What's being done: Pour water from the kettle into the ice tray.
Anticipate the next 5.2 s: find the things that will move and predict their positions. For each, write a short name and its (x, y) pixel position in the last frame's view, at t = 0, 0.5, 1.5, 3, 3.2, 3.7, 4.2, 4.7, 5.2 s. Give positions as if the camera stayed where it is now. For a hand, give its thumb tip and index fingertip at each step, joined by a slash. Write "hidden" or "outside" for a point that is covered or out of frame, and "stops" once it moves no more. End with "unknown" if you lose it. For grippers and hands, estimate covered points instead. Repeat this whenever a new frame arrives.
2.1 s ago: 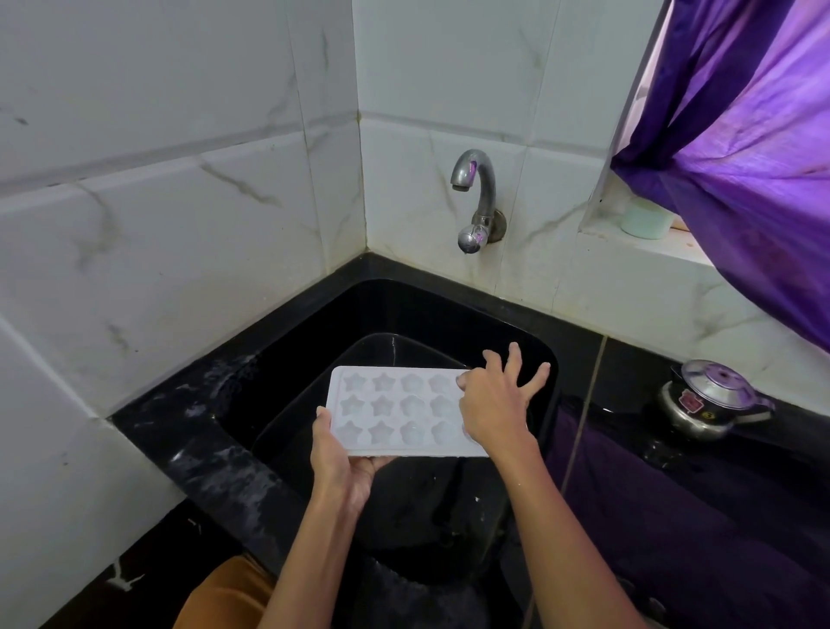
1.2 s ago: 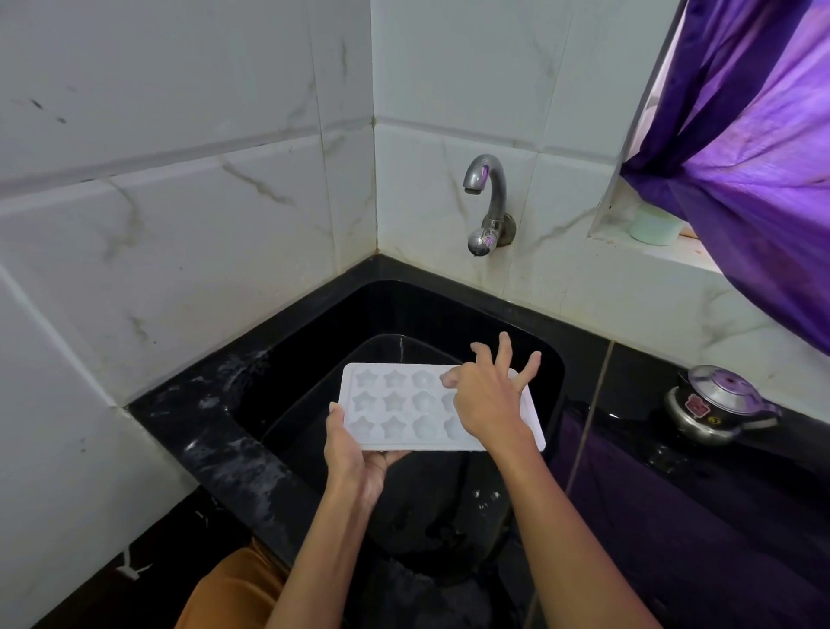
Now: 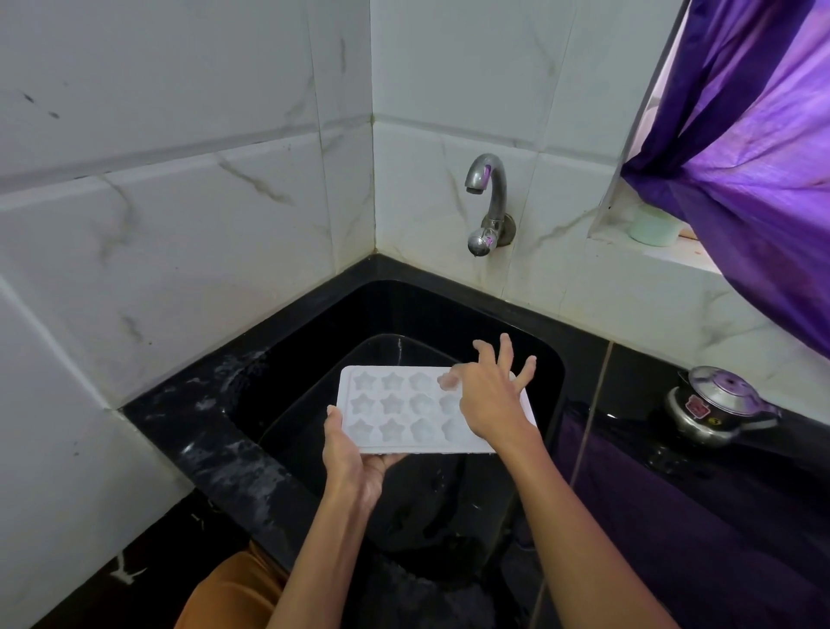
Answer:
white ice tray: (437, 409) (439, 413) (439, 413) (449, 414) (448, 410) (457, 411) (450, 414) (435, 408) (432, 411)
left hand: (335, 404)/(373, 403) (339, 406)/(377, 407) (338, 407)/(376, 405) (345, 407)/(384, 404) (345, 407)/(383, 404) (349, 407)/(392, 401) (348, 409)/(389, 404) (328, 403)/(371, 398) (326, 405)/(367, 398)
right hand: (489, 400)/(444, 375) (469, 406)/(418, 381) (468, 405)/(419, 376) (434, 404)/(402, 382) (431, 395)/(403, 381) (413, 402)/(373, 371) (408, 404)/(372, 377) (465, 395)/(425, 361) (538, 426)/(503, 390)

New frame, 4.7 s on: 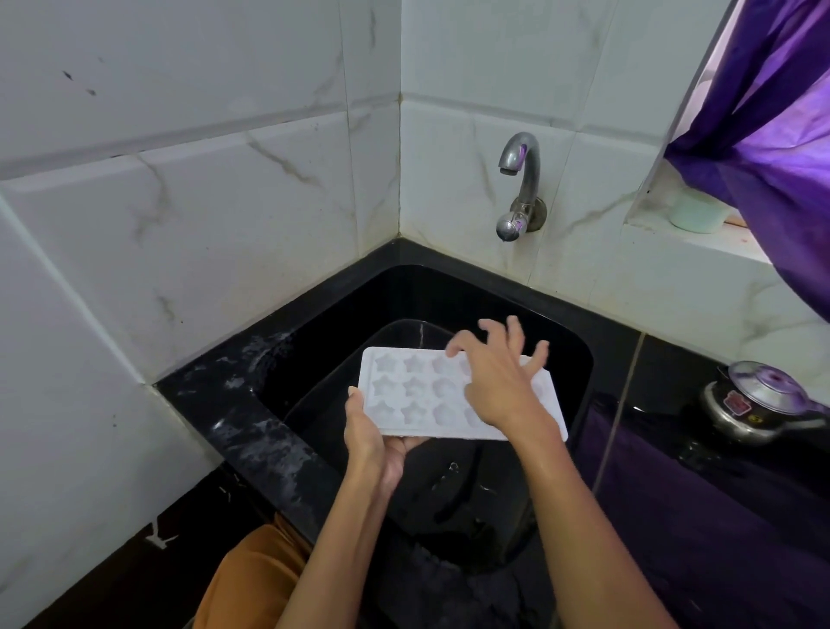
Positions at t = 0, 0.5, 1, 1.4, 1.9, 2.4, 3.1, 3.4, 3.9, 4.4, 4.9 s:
right hand: (492, 382)/(452, 347) (566, 417)/(531, 379) (574, 429)/(524, 395) (568, 428)/(527, 402) (565, 430)/(532, 420) (547, 431)/(495, 392) (544, 429)/(500, 411) (546, 428)/(495, 386) (526, 432)/(466, 386) (522, 431)/(469, 389) (526, 433)/(468, 396)

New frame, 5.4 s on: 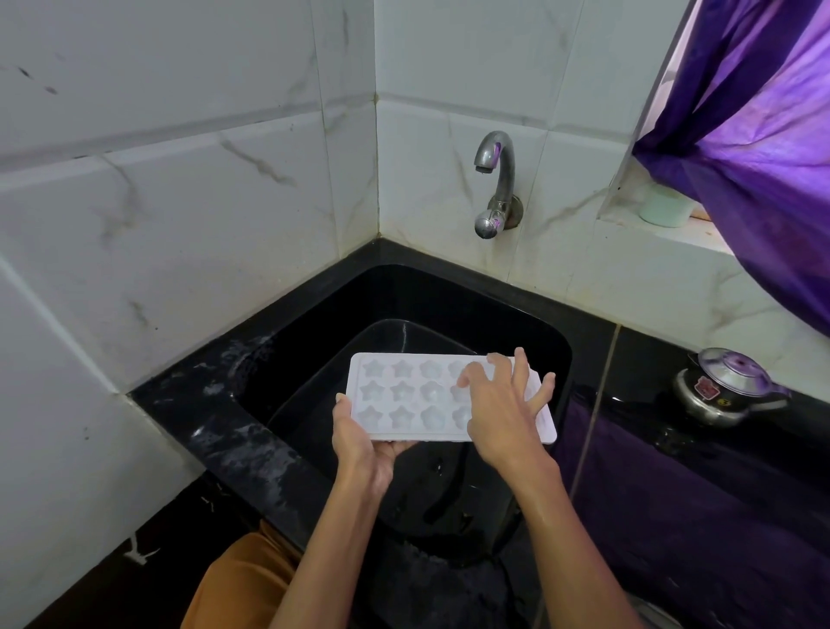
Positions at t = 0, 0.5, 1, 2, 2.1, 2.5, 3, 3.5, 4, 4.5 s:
right hand: (498, 417)/(461, 378) (478, 420)/(427, 389) (475, 419)/(427, 388) (446, 412)/(402, 382) (436, 410)/(396, 385) (431, 410)/(402, 390) (421, 408)/(395, 380) (396, 407)/(375, 386) (391, 408)/(375, 384) (518, 399)/(470, 364)

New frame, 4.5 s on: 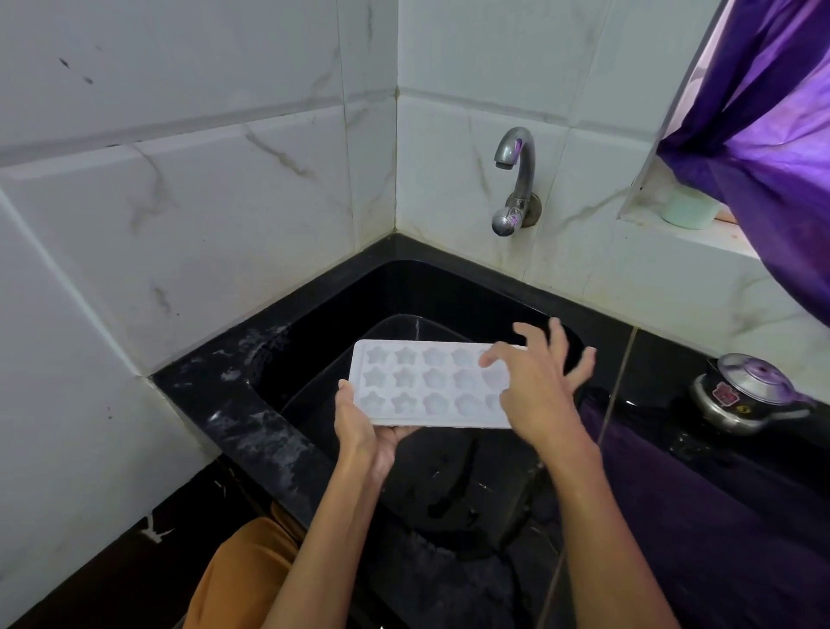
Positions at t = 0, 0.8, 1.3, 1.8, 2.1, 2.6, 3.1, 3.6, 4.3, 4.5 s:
white ice tray: (450, 384) (426, 377) (429, 377) (432, 377) (433, 381) (438, 382) (440, 382) (445, 381) (450, 382) (456, 385)
left hand: (343, 380)/(387, 371) (323, 377)/(362, 365) (327, 377)/(365, 366) (331, 376)/(369, 367) (333, 378)/(370, 370) (337, 378)/(375, 372) (342, 377)/(379, 370) (341, 377)/(380, 370) (345, 377)/(387, 371) (350, 378)/(392, 374)
right hand: (531, 396)/(484, 360) (543, 423)/(501, 405) (535, 416)/(501, 404) (523, 415)/(479, 386) (516, 417)/(473, 393) (522, 425)/(479, 405) (515, 419)/(470, 390) (500, 424)/(453, 391) (500, 424)/(456, 387) (476, 428)/(436, 406)

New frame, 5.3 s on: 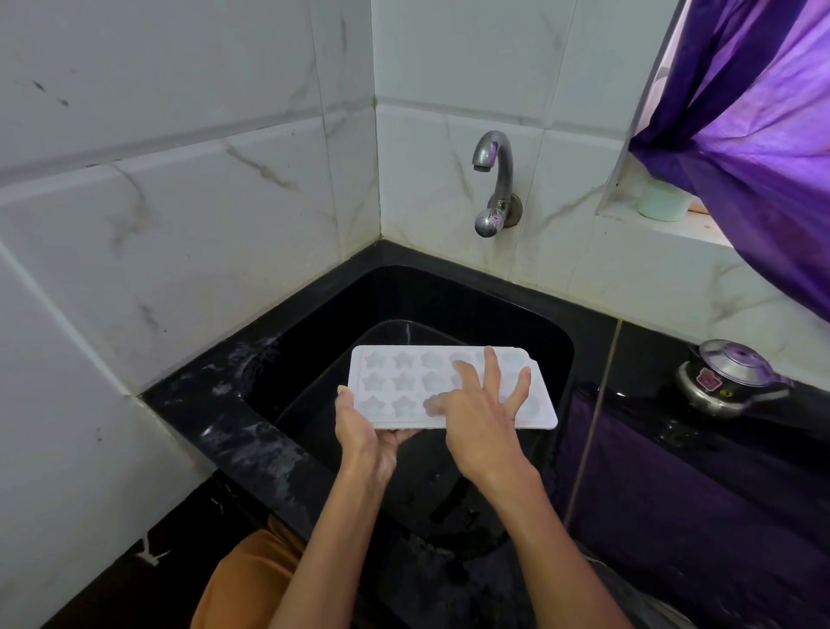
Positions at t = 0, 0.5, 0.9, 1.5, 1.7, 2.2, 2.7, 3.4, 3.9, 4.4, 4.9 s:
white ice tray: (449, 386) (452, 390) (454, 391) (452, 390) (455, 392) (458, 395) (442, 387) (462, 393) (469, 387) (473, 364) (494, 312)
left hand: (342, 386)/(385, 378) (345, 388)/(390, 382) (349, 387)/(391, 382) (347, 391)/(388, 385) (349, 391)/(393, 385) (354, 391)/(401, 388) (334, 387)/(377, 379) (363, 404)/(379, 408) (396, 425)/(399, 440) (395, 413)/(401, 426) (393, 403)/(401, 412)
right hand: (472, 423)/(427, 398) (474, 424)/(432, 404) (437, 428)/(399, 401) (431, 431)/(399, 407) (426, 423)/(405, 401) (382, 424)/(367, 404) (456, 391)/(439, 345) (547, 368)/(543, 404) (505, 345)/(511, 339) (488, 341)/(494, 334) (502, 321)/(502, 308)

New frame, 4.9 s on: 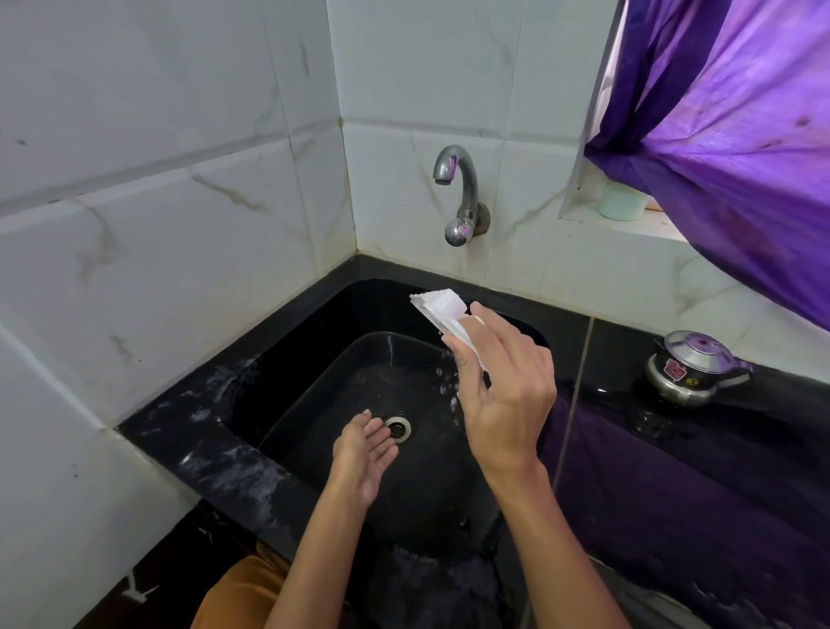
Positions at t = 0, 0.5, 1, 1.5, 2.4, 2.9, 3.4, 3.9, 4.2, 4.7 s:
white ice tray: (447, 322) (439, 395) (465, 420) (501, 429) (666, 503) (684, 503) stops
small steel kettle with pink lid: (690, 368) (690, 368) (690, 368) (690, 368) (690, 368) (690, 368) (692, 368) (754, 385) outside outside
left hand: (372, 415)/(382, 424) (379, 426)/(389, 437) (393, 430)/(405, 443) (411, 405)/(424, 411) (550, 460)/(561, 448) (564, 465)/(573, 453) (634, 424)/(635, 407) (683, 471)/(692, 454) (790, 524)/(783, 483) outside
right hand: (460, 329)/(462, 316) (452, 393)/(450, 377) (485, 415)/(492, 393) (604, 431)/(600, 432) (793, 557)/(776, 555) (792, 550)/(809, 564) (722, 356)/(729, 365) (783, 379)/(788, 400) outside outside

